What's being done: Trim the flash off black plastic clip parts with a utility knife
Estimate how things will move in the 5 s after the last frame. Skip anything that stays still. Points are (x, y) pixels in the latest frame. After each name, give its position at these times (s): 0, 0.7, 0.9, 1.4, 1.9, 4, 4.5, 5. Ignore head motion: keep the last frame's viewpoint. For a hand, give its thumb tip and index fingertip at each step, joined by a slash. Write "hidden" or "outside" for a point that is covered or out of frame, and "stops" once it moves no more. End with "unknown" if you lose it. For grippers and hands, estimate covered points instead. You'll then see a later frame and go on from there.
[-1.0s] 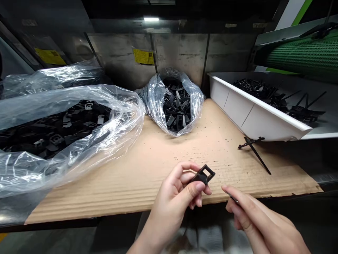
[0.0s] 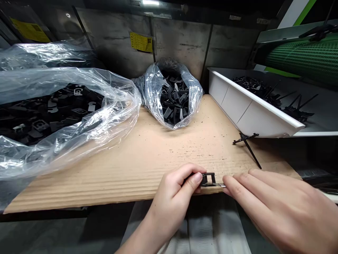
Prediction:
utility knife: (222, 186) (222, 186) (240, 183) (233, 192) (236, 194) outside outside (209, 139)
black plastic sprue with attached clip parts: (320, 31) (320, 31) (320, 31) (320, 31) (320, 31) (315, 4) (256, 39) (175, 152)
left hand: (201, 174)/(210, 179) (203, 175)/(210, 184) (199, 176)/(208, 175) (201, 182)/(210, 176) (201, 186)/(217, 181) unknown
right hand: (244, 192)/(225, 182) (247, 193)/(229, 193) (244, 192)/(229, 183) (213, 180)/(210, 178) (222, 170)/(213, 177) (294, 17)/(299, 9) (252, 56)/(254, 56) (184, 142)/(185, 144)

